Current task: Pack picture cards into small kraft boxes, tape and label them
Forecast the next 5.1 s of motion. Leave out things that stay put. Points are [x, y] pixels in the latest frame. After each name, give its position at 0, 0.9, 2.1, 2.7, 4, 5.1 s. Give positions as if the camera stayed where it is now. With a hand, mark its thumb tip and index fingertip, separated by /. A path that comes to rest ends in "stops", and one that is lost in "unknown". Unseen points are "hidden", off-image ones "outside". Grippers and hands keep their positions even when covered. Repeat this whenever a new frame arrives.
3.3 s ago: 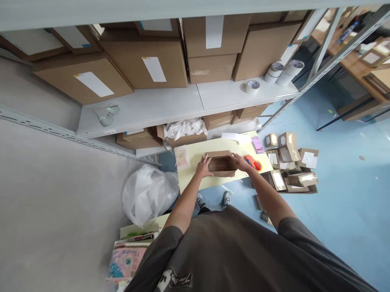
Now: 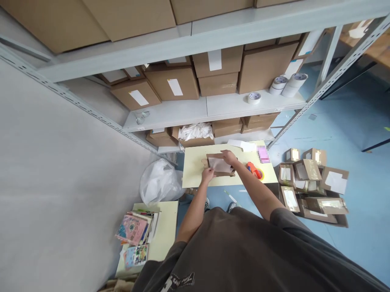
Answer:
orange and blue tape dispenser: [255, 170] [255, 170] [255, 170] [251, 170] [225, 165] [226, 164]
left hand: [215, 168]/[215, 170] [214, 177]/[213, 169] [211, 172]/[210, 165] [214, 170]/[213, 162] [216, 171]/[214, 160] [215, 160]/[216, 162]

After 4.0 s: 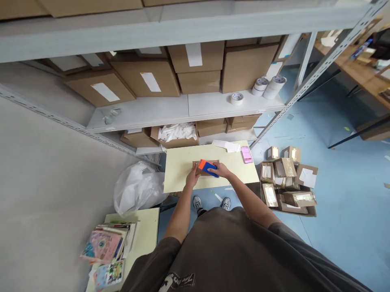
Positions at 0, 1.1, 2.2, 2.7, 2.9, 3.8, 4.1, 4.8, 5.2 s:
small kraft box: [205, 170] [205, 170] [205, 170] [205, 170] [205, 170] [207, 167] [197, 167] [198, 167] [219, 164]
orange and blue tape dispenser: [208, 168] [209, 167] [213, 166] [214, 167] [213, 167] [243, 167] [216, 166] [209, 166] [252, 171]
left hand: [200, 174]/[198, 163] [198, 163]/[200, 166] [185, 167]/[187, 170] [196, 167]/[197, 168] [193, 166]/[193, 166] [197, 164]/[199, 166] [185, 166]/[186, 168] [194, 163]/[192, 160] [214, 160]/[211, 157]
right hand: [209, 169]/[212, 168] [207, 169]/[213, 169] [210, 169]/[217, 168] [209, 169]/[216, 168] [209, 169]/[216, 168] [239, 170]/[248, 170] [212, 167]/[221, 168] [203, 167]/[213, 166] [247, 171]/[254, 172]

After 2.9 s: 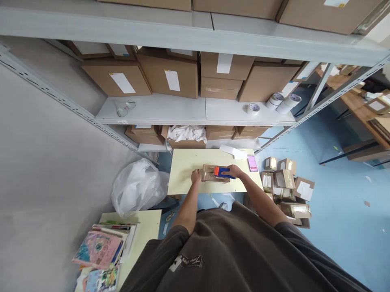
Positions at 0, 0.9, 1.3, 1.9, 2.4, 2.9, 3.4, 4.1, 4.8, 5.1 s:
small kraft box: [214, 174] [217, 172] [206, 171] [209, 171] [228, 170] [214, 167] [213, 170] [225, 173] [208, 168] [213, 168]
orange and blue tape dispenser: [223, 172] [251, 175] [226, 171] [219, 171] [261, 180] [228, 170] [221, 169] [252, 179] [211, 163] [223, 167]
left hand: [202, 169]/[201, 169] [206, 167]/[207, 170] [193, 168]/[193, 170] [204, 166]/[201, 163] [224, 166]/[220, 162] [203, 160]/[200, 158] [205, 166]/[204, 164] [214, 168]/[214, 167] [203, 158]/[204, 164] [207, 160]/[207, 164]
right hand: [220, 174]/[227, 174] [249, 178]/[257, 178] [224, 172]/[232, 174] [216, 172]/[224, 172] [257, 179]/[264, 181] [228, 170]/[234, 173] [217, 171]/[225, 169] [250, 179]/[257, 179] [207, 166]/[216, 162] [221, 169]/[229, 167]

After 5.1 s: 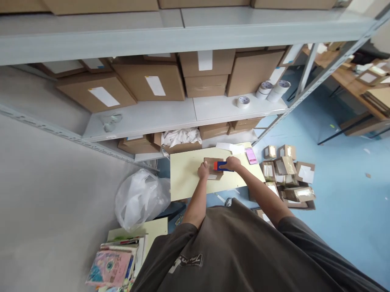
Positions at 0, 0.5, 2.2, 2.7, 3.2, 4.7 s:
small kraft box: [213, 169] [212, 169] [210, 160] stops
orange and blue tape dispenser: [222, 166] [226, 168] [240, 173] stops
white shipping label: [224, 146] [224, 146] [224, 146] [225, 144] [222, 147] [209, 160]
left hand: [205, 161]/[206, 165] [204, 163]/[205, 166] [204, 169]/[202, 167] [221, 143]/[218, 140] [221, 143]/[218, 143] [204, 156]/[202, 157]
right hand: [221, 169]/[229, 166] [226, 171]/[229, 170] [221, 172]/[218, 166] [231, 152]/[231, 145] [232, 157]/[227, 151] [213, 154]/[214, 155]

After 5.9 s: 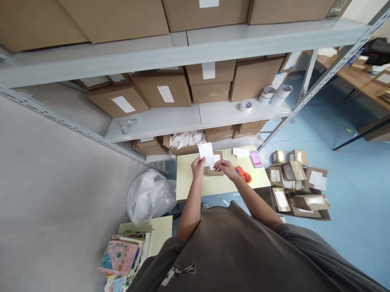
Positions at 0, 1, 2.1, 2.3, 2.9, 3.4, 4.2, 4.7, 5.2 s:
white shipping label: [207, 153] [247, 165] [215, 158] [217, 159] [220, 156] [224, 154] [216, 152] [186, 155] [158, 165]
white label backing paper: hidden hidden hidden hidden hidden hidden [226, 155] [207, 158] hidden
left hand: [206, 156]/[205, 158] [248, 165]/[246, 164] [214, 158]/[216, 156] [214, 158]/[217, 156] [216, 159]/[219, 158] [217, 156]/[218, 157] [208, 151]/[209, 156] [181, 157]/[183, 160] [160, 168]/[164, 168]
right hand: [215, 165]/[215, 166] [247, 165]/[246, 168] [214, 157]/[213, 159] [215, 158]/[215, 160] [216, 159]/[217, 161] [222, 160]/[222, 161] [229, 157]/[232, 160] [205, 157]/[209, 156] unknown

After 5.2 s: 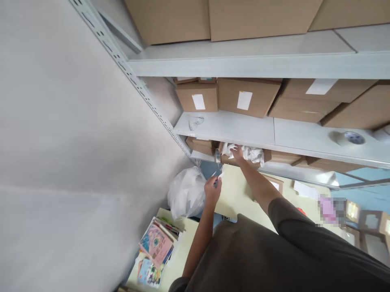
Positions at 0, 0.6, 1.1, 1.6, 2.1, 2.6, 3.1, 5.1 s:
white shipping label: [219, 174] [258, 181] [274, 197] stops
left hand: [219, 178]/[221, 178] [260, 197]/[256, 190] [270, 196]/[268, 200] [269, 200]/[266, 201] [267, 198]/[263, 198] [272, 201]/[274, 190] [270, 206]/[273, 189] [272, 199]/[269, 182]

